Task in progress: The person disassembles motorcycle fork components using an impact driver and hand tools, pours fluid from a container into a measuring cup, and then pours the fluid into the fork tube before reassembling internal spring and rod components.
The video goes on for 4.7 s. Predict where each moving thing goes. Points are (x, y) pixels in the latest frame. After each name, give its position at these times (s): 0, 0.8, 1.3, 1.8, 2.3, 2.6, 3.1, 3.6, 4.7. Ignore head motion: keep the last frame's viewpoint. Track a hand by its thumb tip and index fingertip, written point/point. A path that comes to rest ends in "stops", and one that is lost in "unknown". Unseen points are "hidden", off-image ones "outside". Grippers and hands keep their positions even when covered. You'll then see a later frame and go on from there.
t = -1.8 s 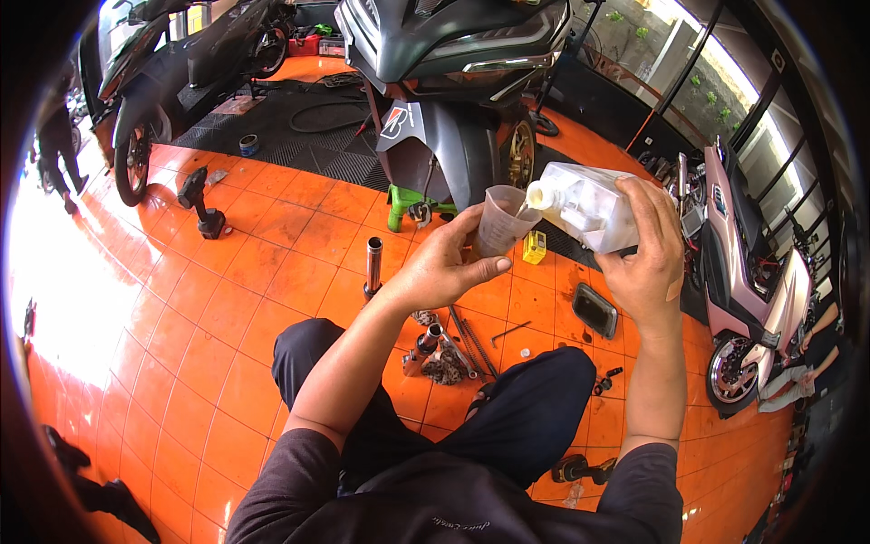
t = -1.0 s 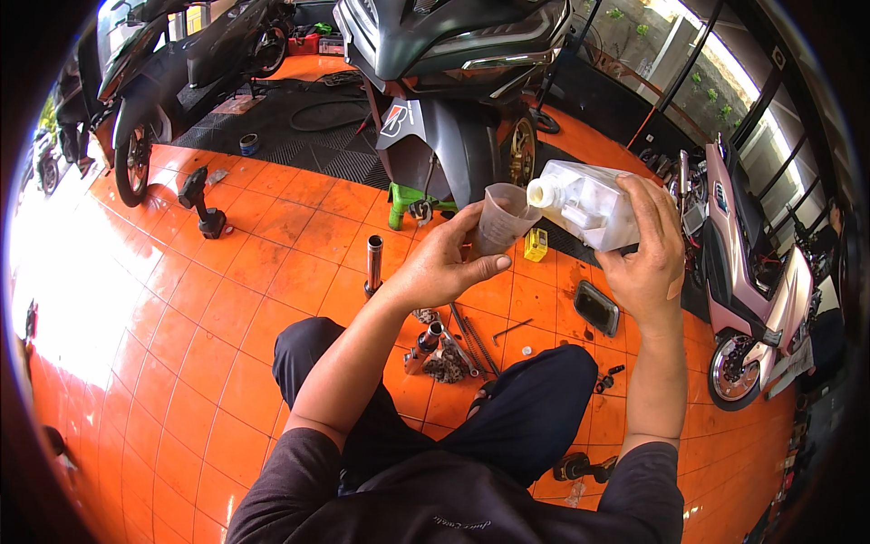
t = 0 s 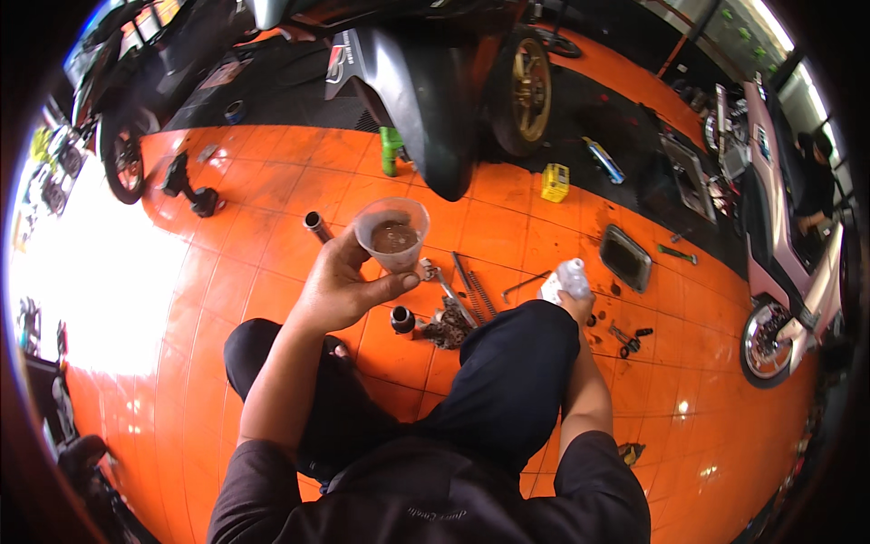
clear plastic measuring cup: (393, 237) (399, 249) (459, 283) (451, 307) (452, 306) (455, 305) (460, 305) (462, 301) (454, 299)
left hand: (411, 284)/(401, 225) (409, 290)/(402, 244) (463, 329)/(466, 262) (396, 329)/(406, 276) (393, 332)/(400, 293) (388, 335)/(396, 291) (389, 338)/(392, 295) (392, 338)/(389, 310) (392, 345)/(388, 317)
right hand: (561, 292)/(585, 291) (570, 286)/(596, 293) (465, 327)/(482, 274) (459, 330)/(463, 292) (464, 327)/(464, 290) (470, 327)/(469, 290) (475, 325)/(475, 290) (480, 321)/(478, 285) (480, 316)/(470, 286)

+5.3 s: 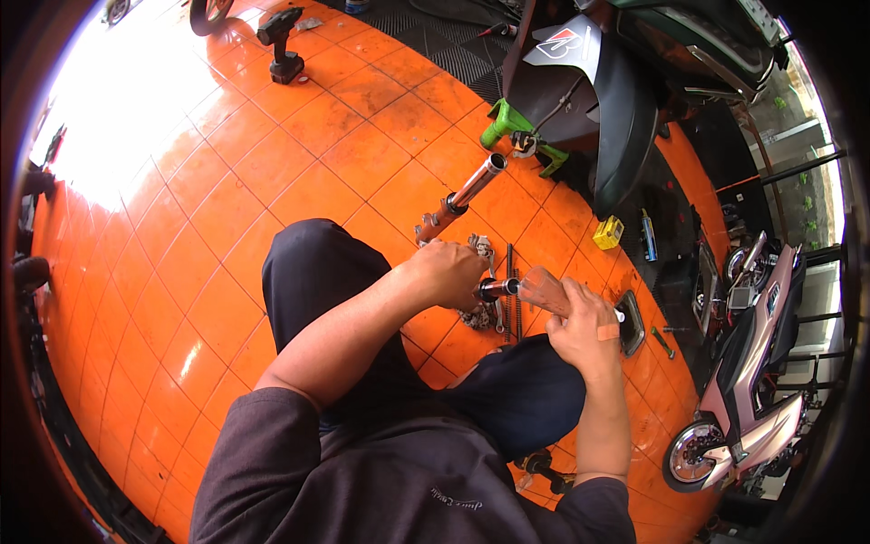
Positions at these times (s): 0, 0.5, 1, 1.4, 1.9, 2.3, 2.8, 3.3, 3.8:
clear plastic measuring cup: (545, 291) (533, 294) (551, 301) (562, 272) (545, 282) (550, 283) (561, 276) stops
left hand: (471, 309)/(470, 277) (465, 307)/(474, 268) (450, 302)/(461, 256) (448, 296)/(459, 248) (450, 321)/(458, 266) (456, 319)/(472, 266) (469, 315)/(484, 266) (478, 308)/(484, 282) (475, 307)/(484, 283)
right hand: (558, 316)/(565, 285) (533, 320)/(543, 292) (531, 310)/(539, 295) (547, 270)/(561, 272) (535, 280)/(548, 283) (538, 292)/(551, 296) (527, 294)/(533, 269) (490, 302)/(502, 275) (490, 299)/(502, 275)

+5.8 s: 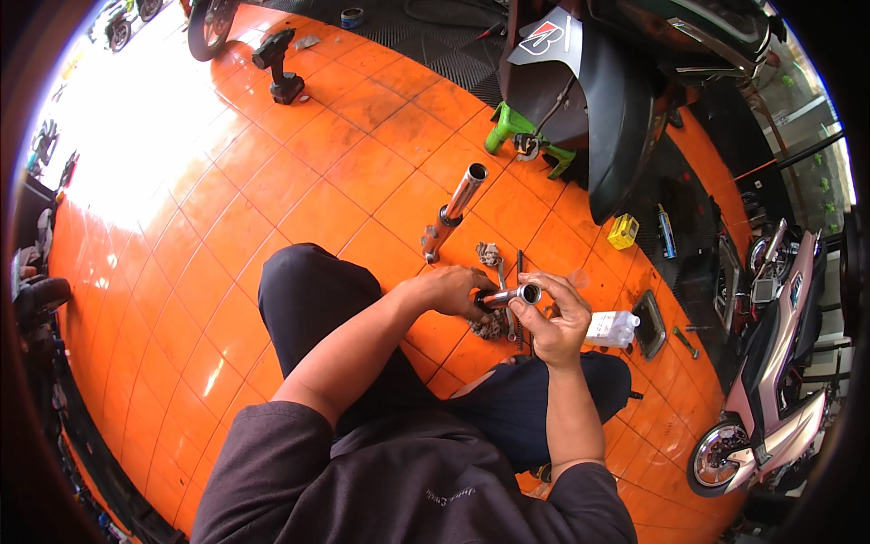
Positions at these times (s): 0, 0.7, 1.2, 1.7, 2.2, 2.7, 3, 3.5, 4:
clear plastic measuring cup: (578, 279) (578, 279) (578, 279) (578, 279) (572, 273) (669, 304) (700, 276) (723, 220) (740, 183)
left hand: (483, 322)/(493, 293) (485, 322)/(490, 294) (451, 313)/(460, 261) (430, 377)/(431, 361) (503, 433)/(512, 416) (644, 321)/(650, 277) (698, 302)/(689, 267) (732, 259)/(710, 196) (754, 232)/(723, 162)
right hand: (514, 303)/(529, 279) (521, 306)/(544, 257) (559, 302)/(572, 298) (575, 365)/(583, 368) (555, 279)/(574, 265) (652, 312)/(670, 284) (645, 313)/(673, 316) (600, 323)/(625, 339) (620, 328)/(634, 336)

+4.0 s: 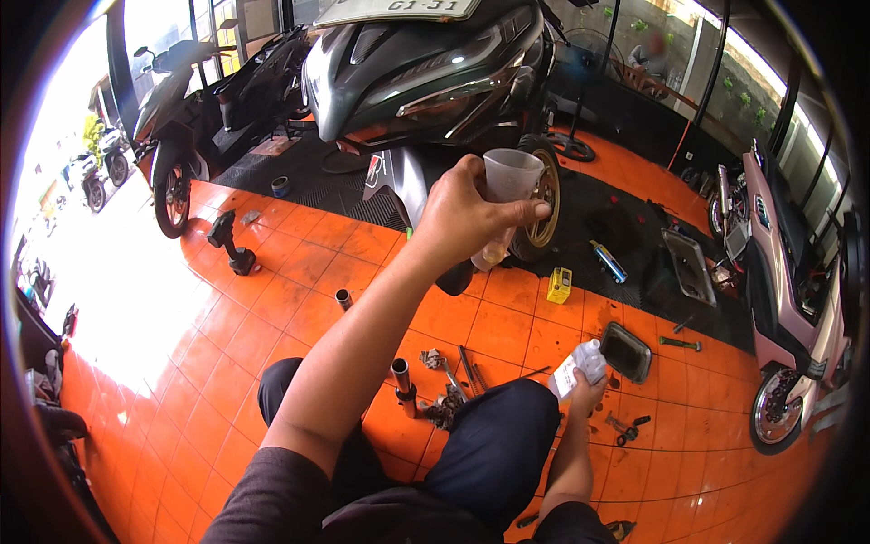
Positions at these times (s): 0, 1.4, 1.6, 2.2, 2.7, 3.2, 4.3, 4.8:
clear plastic measuring cup: (510, 186) (465, 248) (463, 249) (455, 248) (455, 247) (454, 249) (454, 254) (460, 254)
white plastic fork oil bottle: (578, 369) (542, 221) (531, 226) (509, 226) (513, 228) (512, 230) stops
left hand: (544, 214)/(500, 182) (487, 288)/(474, 240) stops
right hand: (578, 371)/(601, 370) (586, 255)/(590, 162) (591, 259)/(581, 167) (583, 253)/(567, 163) (585, 257)/(572, 165) stops

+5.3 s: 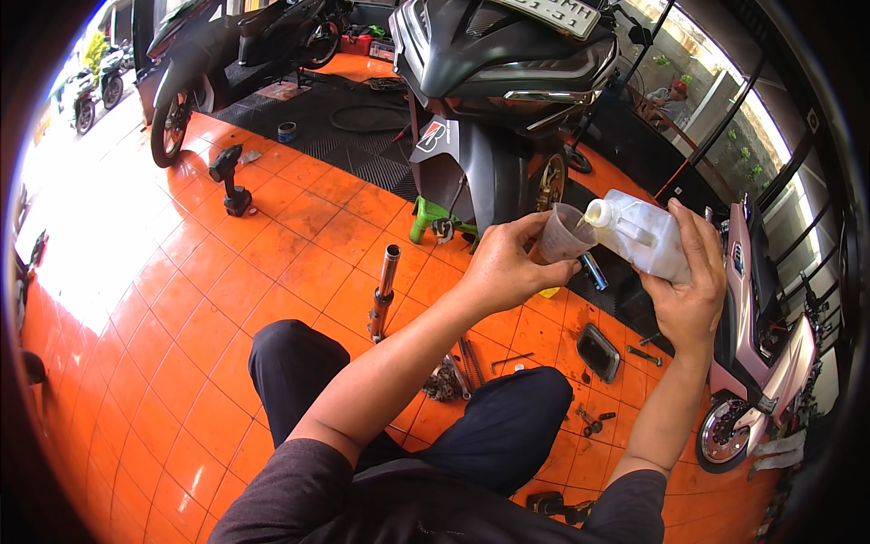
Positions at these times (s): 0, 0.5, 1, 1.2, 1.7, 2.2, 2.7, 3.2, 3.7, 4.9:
clear plastic measuring cup: (563, 235) (563, 235) (556, 236) (524, 225) (380, 245) (387, 250) (353, 269) (373, 258) (448, 261) (436, 248)
white plastic fork oil bottle: (642, 235) (641, 235) (610, 281) (568, 312) (547, 342) (551, 342) (543, 335) (535, 320) stops
left hand: (573, 269)/(561, 224) (571, 269)/(558, 226) (566, 263)/(554, 223) (537, 255)/(524, 216) (405, 274)/(383, 227) (399, 276)/(386, 239) (367, 290)/(354, 252) (386, 286)/(376, 248) (452, 299)/(448, 243) (390, 289)/(373, 245)
right hand: (650, 265)/(672, 202) (644, 265)/(672, 201) (620, 283)/(641, 249) (577, 310)/(591, 297) (544, 344)/(562, 347) (556, 335)/(582, 341) (555, 330)/(562, 331) (544, 320)/(554, 319) (431, 304)/(439, 255) (436, 267)/(439, 245)

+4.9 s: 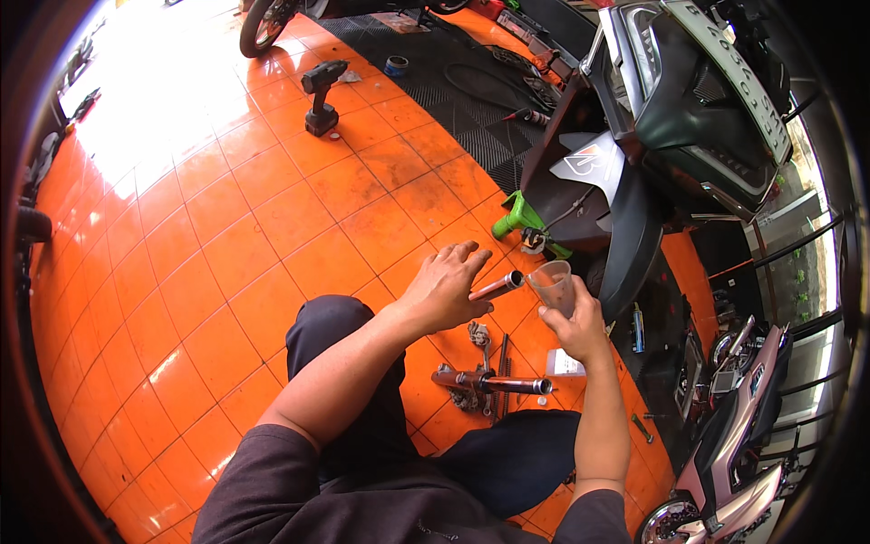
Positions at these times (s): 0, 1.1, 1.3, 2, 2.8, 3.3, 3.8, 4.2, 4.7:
clear plastic measuring cup: (552, 287) (553, 287) (553, 286) (556, 283) (552, 278) (546, 273) stops
left hand: (484, 307)/(483, 250) (477, 313)/(479, 260) (476, 314)/(478, 261) (476, 319)/(480, 266) (461, 332)/(463, 291) (446, 337)/(448, 314) (442, 334)/(441, 317) (446, 342)/(444, 311) (445, 342)/(444, 312)
right hand: (546, 309)/(554, 282) (549, 311)/(563, 279) (552, 310)/(565, 278) (557, 309)/(569, 274) (560, 300)/(567, 266) (563, 289)/(564, 265) (561, 282)/(559, 260) stops

